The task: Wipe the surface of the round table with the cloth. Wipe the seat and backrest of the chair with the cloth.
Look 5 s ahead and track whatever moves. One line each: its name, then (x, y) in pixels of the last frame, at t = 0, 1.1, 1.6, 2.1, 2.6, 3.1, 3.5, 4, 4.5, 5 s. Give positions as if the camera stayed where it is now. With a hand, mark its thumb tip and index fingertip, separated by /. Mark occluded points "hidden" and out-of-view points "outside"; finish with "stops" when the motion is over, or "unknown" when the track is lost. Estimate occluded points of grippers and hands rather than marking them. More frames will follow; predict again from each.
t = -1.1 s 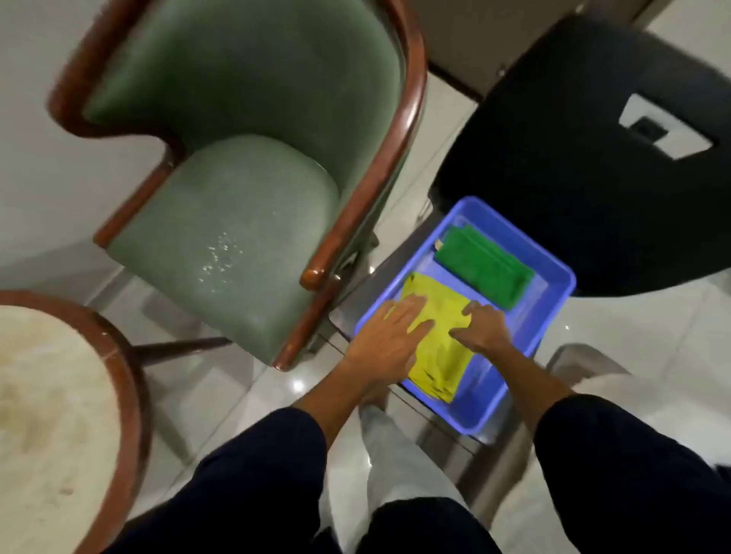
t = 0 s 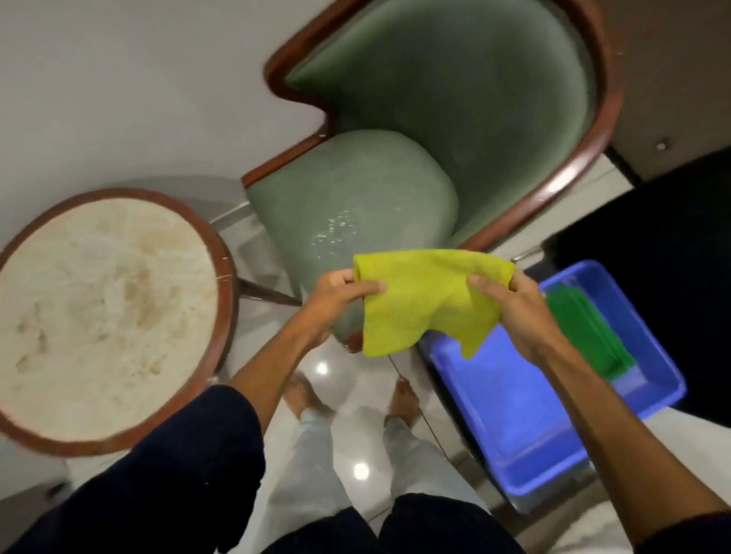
yellow cloth: (429, 297) (186, 230) (174, 324) (256, 285) (334, 228) (401, 241) (317, 253) (361, 197) (570, 123) (552, 18)
left hand: (374, 285)/(373, 280) (128, 296)/(109, 278) (118, 289)/(127, 283) (231, 281)/(224, 278) (286, 204)/(284, 191) (295, 202)/(292, 185) (293, 202)/(302, 202) (357, 186)/(353, 169) (454, 31)/outside (390, 42)/outside
right hand: (457, 278)/(455, 267) (156, 222)/(171, 198) (159, 315)/(181, 286) (267, 276)/(285, 272) (305, 232)/(311, 209) (390, 225)/(414, 219) (320, 252)/(340, 238) (390, 195)/(402, 198) (549, 103)/(617, 65) (492, 14)/outside

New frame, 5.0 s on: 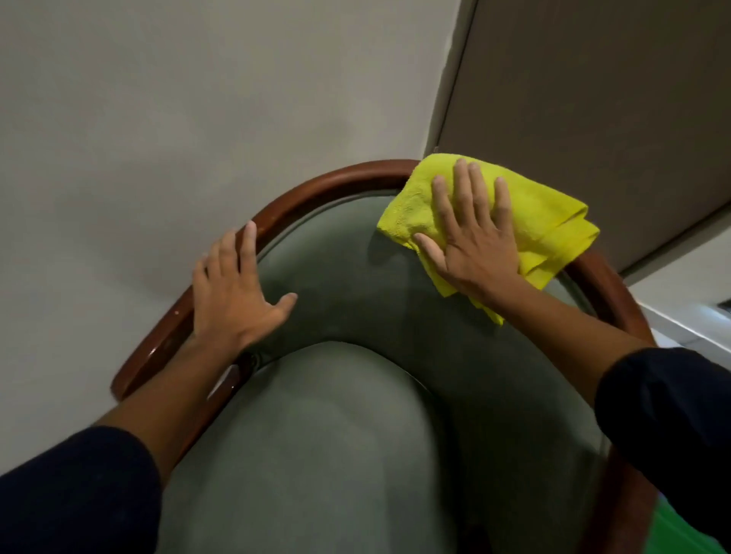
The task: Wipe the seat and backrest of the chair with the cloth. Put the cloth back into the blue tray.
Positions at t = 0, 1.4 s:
yellow cloth: (489, 228) outside
left hand: (297, 293)/(248, 226) outside
right hand: (414, 232)/(433, 178) outside

